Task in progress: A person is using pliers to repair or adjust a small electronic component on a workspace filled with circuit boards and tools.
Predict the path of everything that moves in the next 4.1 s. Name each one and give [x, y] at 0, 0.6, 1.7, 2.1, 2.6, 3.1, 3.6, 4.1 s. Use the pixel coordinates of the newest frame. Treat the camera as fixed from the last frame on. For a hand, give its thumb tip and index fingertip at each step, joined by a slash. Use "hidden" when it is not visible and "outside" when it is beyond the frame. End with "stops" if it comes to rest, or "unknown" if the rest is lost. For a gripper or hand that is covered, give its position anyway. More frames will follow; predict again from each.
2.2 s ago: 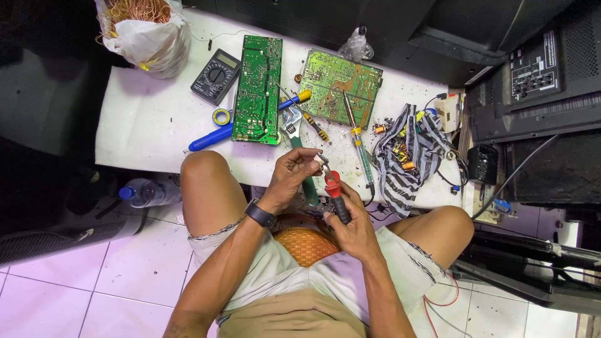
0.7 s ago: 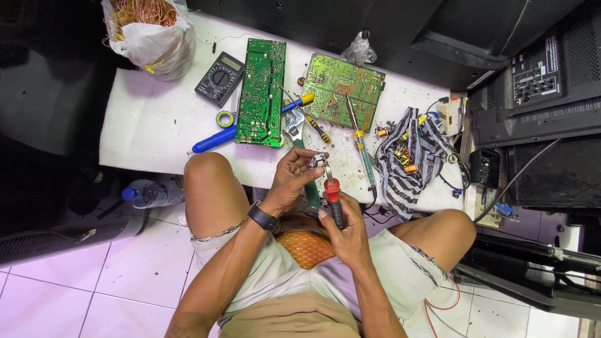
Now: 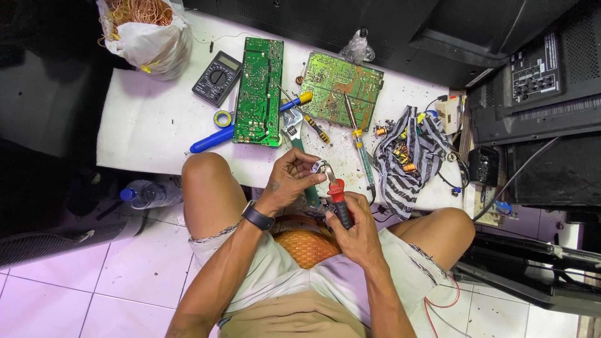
red and black cutting pliers: [337, 191] [334, 193] [354, 173] [345, 165] [362, 161] [375, 183] [365, 206] [357, 190]
small white and black electronic component: [319, 166] [321, 163] [323, 172] [323, 176] [325, 184] [321, 178] [322, 177] [326, 181]
left hand: [322, 176]/[313, 162] [315, 164]/[318, 155] [323, 171]/[330, 158] [324, 177]/[328, 159] [328, 193]/[331, 176] [324, 187]/[329, 165] [327, 192]/[326, 157] [331, 192]/[331, 160]
right hand: [328, 215]/[331, 200] [328, 222]/[328, 217] [342, 193]/[343, 184] [327, 182]/[333, 176] [350, 176]/[346, 175] [362, 200]/[359, 200] [354, 224]/[356, 216] [344, 205]/[342, 201]

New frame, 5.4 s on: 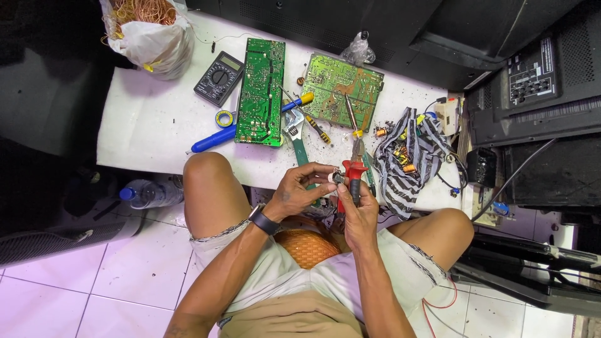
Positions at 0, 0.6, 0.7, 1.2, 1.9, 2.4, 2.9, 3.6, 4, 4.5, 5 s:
red and black cutting pliers: [354, 169] [358, 169] [359, 169] [356, 175] [341, 195] [340, 195] [341, 194] [341, 196] [341, 196] [344, 197] [362, 200]
small white and black electronic component: [336, 177] [338, 177] [340, 177] [336, 176] [328, 167] [328, 168] [326, 165] [326, 170] [327, 170] [327, 170] [339, 189]
left hand: [335, 187]/[335, 166] [334, 183]/[338, 170] [335, 182]/[338, 170] [331, 177]/[335, 172] [324, 168]/[327, 165] [328, 172]/[325, 163] [324, 169]/[325, 163] [328, 178]/[325, 160] [330, 178]/[327, 159] [330, 178]/[329, 160] [341, 192]/[342, 178]
right hand: [341, 186]/[343, 181] [342, 185]/[344, 183] [341, 185]/[343, 183] [343, 192]/[343, 184] [333, 217]/[335, 201] [331, 218]/[335, 198] [332, 217]/[336, 201] [333, 221]/[335, 202] [332, 220]/[334, 202] [335, 221]/[339, 203] [344, 223]/[348, 204]

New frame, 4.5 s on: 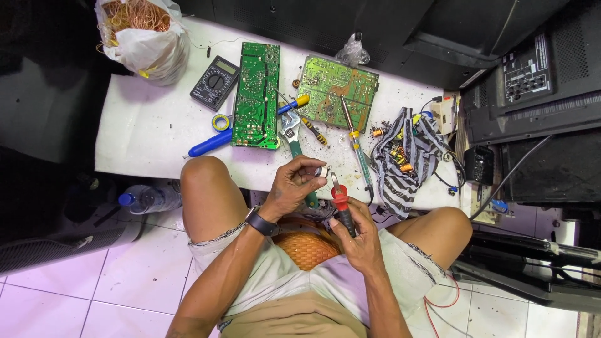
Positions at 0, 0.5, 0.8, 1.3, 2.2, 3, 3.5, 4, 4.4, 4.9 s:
red and black cutting pliers: [340, 198] [376, 204] [403, 215] [439, 213] [350, 162] [348, 168] stops
small white and black electronic component: [322, 172] [335, 190] [351, 191] [390, 182] [317, 146] [337, 158] stops
teal and yellow soldering iron: [355, 141] [355, 141] [355, 141] [355, 141] [355, 141] [355, 141] [355, 141] [377, 141] stops
left hand: [326, 179]/[324, 161] [337, 193]/[337, 179] [349, 190]/[351, 186] [390, 189]/[389, 167] [311, 142]/[316, 132] [334, 159]/[338, 148] [335, 160]/[340, 149] [332, 160]/[335, 149] [329, 159]/[333, 148] [333, 162]/[337, 150]
right hand: [332, 222]/[336, 204] [340, 224]/[344, 205] [353, 229]/[357, 213] [388, 229]/[393, 214] [329, 183]/[339, 168] [366, 162]/[369, 156] [379, 162]/[378, 155] [368, 161]/[375, 164] [375, 159]/[386, 155] [349, 179]/[357, 157]

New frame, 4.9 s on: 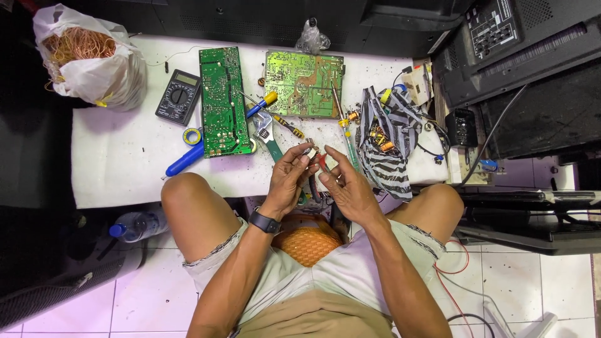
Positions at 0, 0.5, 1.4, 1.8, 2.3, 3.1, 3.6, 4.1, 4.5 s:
small white and black electronic component: [310, 153] [309, 153] [309, 154] [310, 154] [313, 153] [315, 156] [324, 161] [313, 161] [310, 161]
left hand: [307, 157]/[310, 144] [307, 156]/[308, 143] [312, 157]/[309, 142] [313, 158]/[310, 142] [315, 159]/[311, 143] [306, 156]/[314, 146] [324, 166]/[325, 150] [315, 163]/[307, 148] [312, 164]/[310, 152]
right hand: [324, 172]/[329, 147] [319, 169]/[313, 148] [315, 168]/[316, 150] [316, 166]/[318, 149] [323, 158]/[322, 145] [322, 168]/[322, 150] [333, 169]/[332, 153] [328, 172]/[327, 152] [319, 159]/[323, 152]

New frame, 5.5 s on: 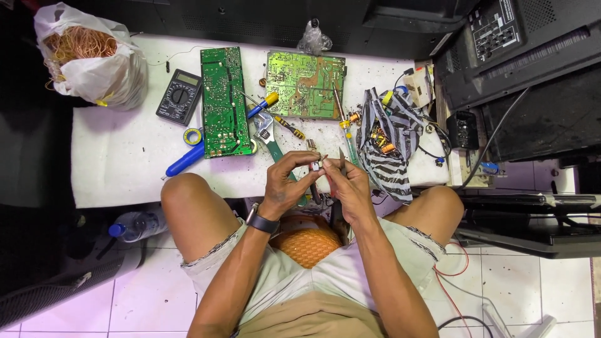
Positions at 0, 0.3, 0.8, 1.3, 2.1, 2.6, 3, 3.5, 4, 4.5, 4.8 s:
red and black cutting pliers: [316, 166] [316, 166] [316, 166] [316, 166] [316, 166] [316, 166] [317, 161] [333, 179] [325, 183] [313, 191] [315, 190]
small white and black electronic component: [316, 165] [316, 165] [290, 138] [272, 141] [268, 141] [279, 145] [291, 151] [299, 153] [300, 157] stops
flat metal cutter blade: [342, 161] [346, 162] [358, 177] [309, 158] [299, 147] [306, 153] [306, 153] [306, 153] hidden hidden hidden
left hand: [323, 173]/[317, 157] [320, 171]/[317, 156] [295, 146]/[288, 126] [262, 140]/[268, 135] [259, 138]/[263, 133] [270, 144]/[275, 141] [285, 148]/[289, 146] [294, 149]/[296, 150] [290, 150]/[305, 149] [294, 153]/[308, 146] [291, 156]/[304, 143]
right hand: [327, 162]/[325, 164] [326, 161]/[327, 163] [341, 166]/[338, 164] [300, 167]/[307, 151] [299, 176]/[305, 158] [314, 167]/[316, 150] [315, 182]/[323, 169] [328, 201]/[328, 190] [329, 214]/[322, 193] [323, 228]/[311, 207] [318, 225]/[314, 202]

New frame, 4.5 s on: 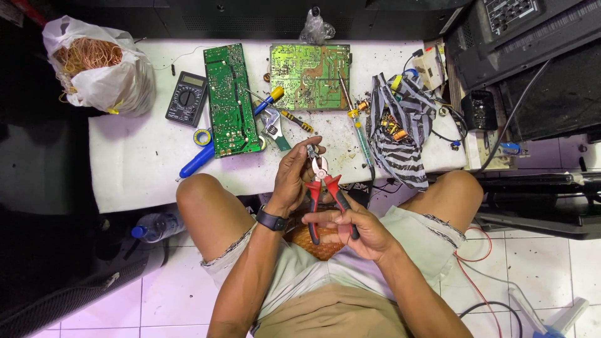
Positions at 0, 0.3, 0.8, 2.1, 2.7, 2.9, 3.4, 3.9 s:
red and black cutting pliers: [323, 185] [326, 183] [323, 181] [327, 156] [338, 134] [335, 135] [335, 167] [330, 172]
small white and black electronic component: [312, 150] [309, 152] [305, 156] [304, 168] [323, 160] [323, 161] [307, 150] [306, 150]
left hand: [302, 148]/[316, 139] [300, 151]/[311, 137] [296, 156]/[309, 142] [306, 157]/[300, 128] [323, 170]/[316, 143] [332, 173]/[323, 150] [306, 155]/[304, 142] [307, 154]/[304, 145]
right hand: [335, 221]/[323, 200] [331, 218]/[325, 195] [324, 219]/[320, 192] [321, 179]/[323, 167] [330, 155]/[337, 148] [329, 156]/[334, 149] [336, 197]/[336, 185] [330, 203]/[331, 181]

